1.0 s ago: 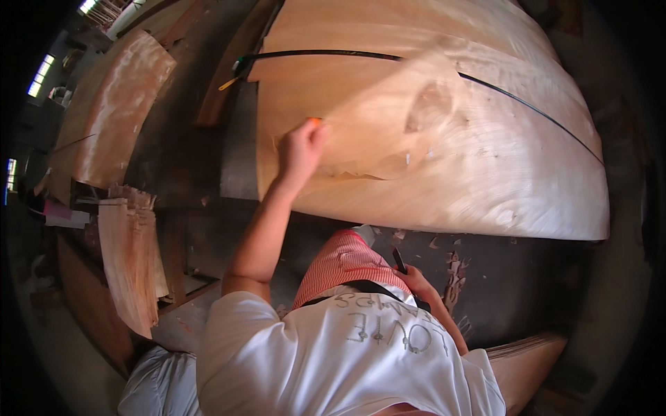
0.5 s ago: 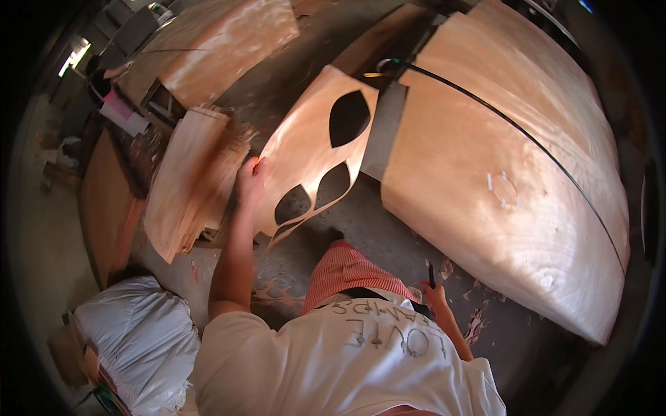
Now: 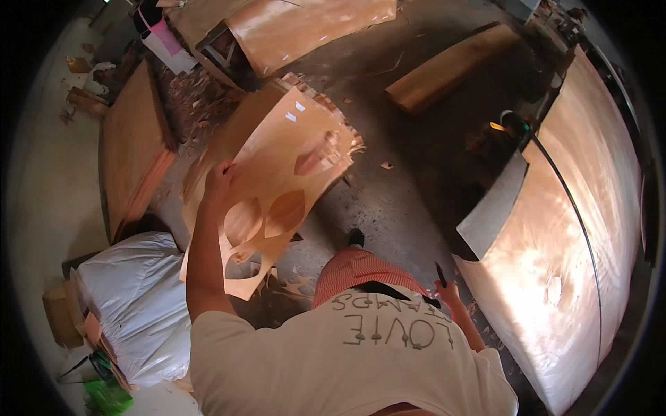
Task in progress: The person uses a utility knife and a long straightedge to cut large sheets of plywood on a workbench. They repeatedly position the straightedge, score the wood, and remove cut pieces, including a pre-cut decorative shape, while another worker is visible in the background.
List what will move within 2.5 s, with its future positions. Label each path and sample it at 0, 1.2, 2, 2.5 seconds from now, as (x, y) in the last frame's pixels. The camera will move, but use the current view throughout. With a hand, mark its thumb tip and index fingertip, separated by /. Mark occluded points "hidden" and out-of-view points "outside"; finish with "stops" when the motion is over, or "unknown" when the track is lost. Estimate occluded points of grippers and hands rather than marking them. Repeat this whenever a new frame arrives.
black utility knife: (440, 275) (529, 126) (554, 175) (566, 210)
long black straightedge: (572, 203) (572, 203) (595, 140) (596, 171)
long wood veneer sheet: (586, 194) (586, 194) (599, 126) (601, 203)
left hand: (233, 169)/(233, 172) (497, 68)/(500, 67) (539, 94)/(535, 94) (532, 127)/(528, 127)
right hand: (437, 282)/(437, 284) (529, 131)/(535, 126) (569, 110)/(570, 112) (560, 200)/(561, 199)

